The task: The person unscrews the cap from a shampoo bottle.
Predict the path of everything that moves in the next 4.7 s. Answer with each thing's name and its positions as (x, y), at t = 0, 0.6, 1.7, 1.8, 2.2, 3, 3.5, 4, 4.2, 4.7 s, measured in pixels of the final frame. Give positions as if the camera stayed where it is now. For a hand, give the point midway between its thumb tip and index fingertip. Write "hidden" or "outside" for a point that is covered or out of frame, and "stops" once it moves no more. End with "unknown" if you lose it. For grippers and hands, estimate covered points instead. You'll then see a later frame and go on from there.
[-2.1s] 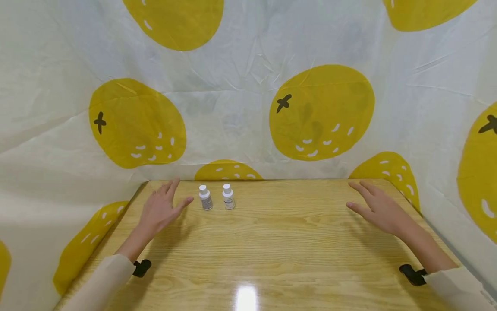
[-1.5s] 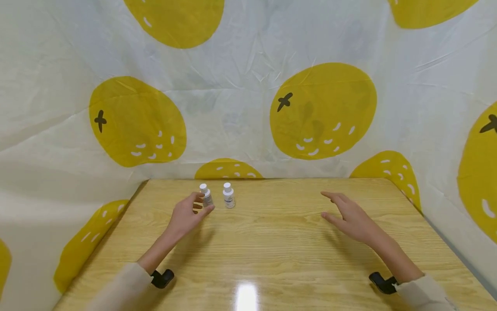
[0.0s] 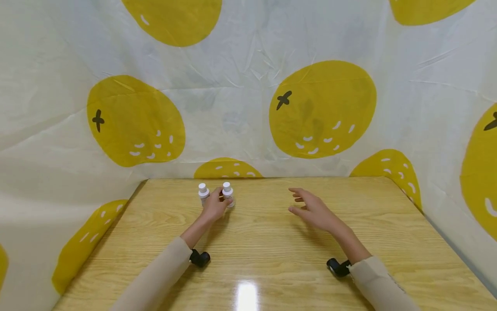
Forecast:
small white shampoo bottle with cap: (228, 195) (239, 202) (257, 213) (257, 214) (260, 216) stops
left hand: (234, 194) (247, 200) (266, 213) (266, 214) (269, 218) (271, 221) stops
right hand: (295, 199) (288, 200) (274, 203) (273, 205) (271, 210) (271, 214) stops

